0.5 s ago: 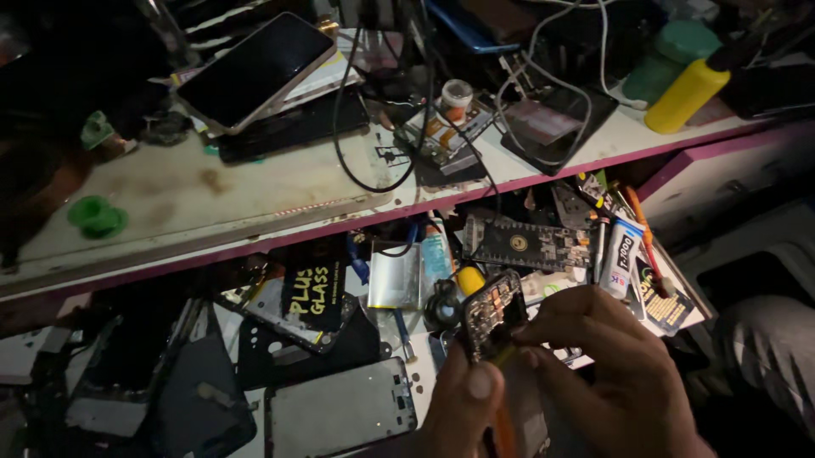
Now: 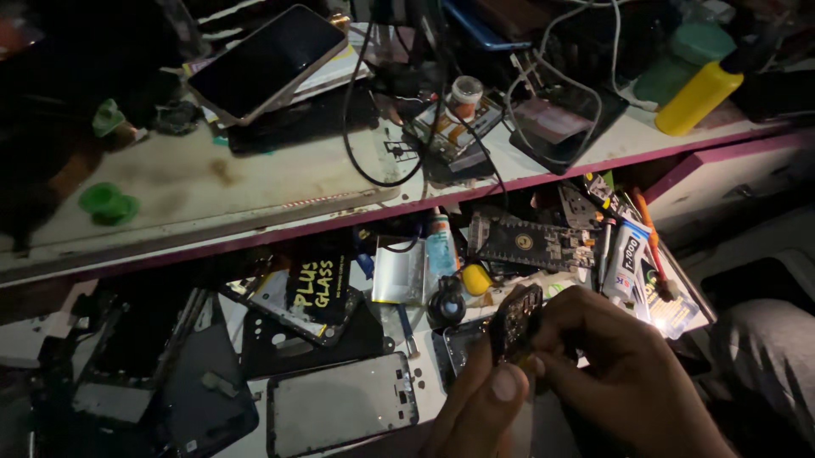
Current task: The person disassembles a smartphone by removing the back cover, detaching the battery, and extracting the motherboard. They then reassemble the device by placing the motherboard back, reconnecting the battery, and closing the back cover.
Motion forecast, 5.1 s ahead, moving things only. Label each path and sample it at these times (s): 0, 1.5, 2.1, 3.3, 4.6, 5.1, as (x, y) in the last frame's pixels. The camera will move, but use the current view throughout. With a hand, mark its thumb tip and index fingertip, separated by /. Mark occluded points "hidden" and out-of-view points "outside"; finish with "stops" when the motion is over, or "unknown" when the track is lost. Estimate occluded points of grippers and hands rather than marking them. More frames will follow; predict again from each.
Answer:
opened smartphone with exposed circuit board and battery: (514, 363) (463, 344) (485, 350) (476, 338) (460, 335) (439, 332)
left hand: (467, 343)/(495, 318) (443, 369)/(451, 289) (468, 321)/(463, 295) (465, 331)/(455, 273) (443, 335)/(434, 253) (412, 355)/(400, 262)
right hand: (541, 370)/(547, 350) (494, 392)/(497, 369) (507, 385)/(517, 378) (504, 399)/(502, 386) (485, 415)/(490, 404) (485, 416)/(472, 379)

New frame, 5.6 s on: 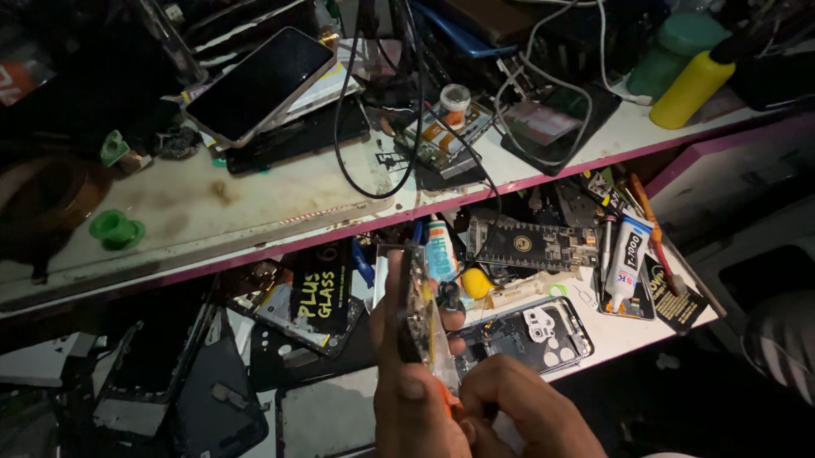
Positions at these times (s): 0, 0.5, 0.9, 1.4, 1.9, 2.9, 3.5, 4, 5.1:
opened smartphone with exposed circuit board and battery: (429, 349) (430, 341) (458, 341) (459, 353) (461, 357) (463, 357) (474, 359) (460, 351) (447, 345)
left hand: (399, 380)/(395, 273) (368, 356)/(430, 283) (387, 356)/(460, 321) (413, 372)/(441, 279) (414, 370)/(443, 277) (435, 335)/(453, 280) (456, 282)/(477, 309) (439, 384)/(433, 268) (429, 363)/(416, 265)
right hand: (466, 420)/(477, 409) (493, 449)/(498, 437) (489, 411)/(494, 385) (476, 414)/(488, 403) (471, 411)/(487, 410) (467, 409)/(494, 407) (472, 386)/(503, 406) (501, 423)/(486, 387) (485, 419)/(480, 392)

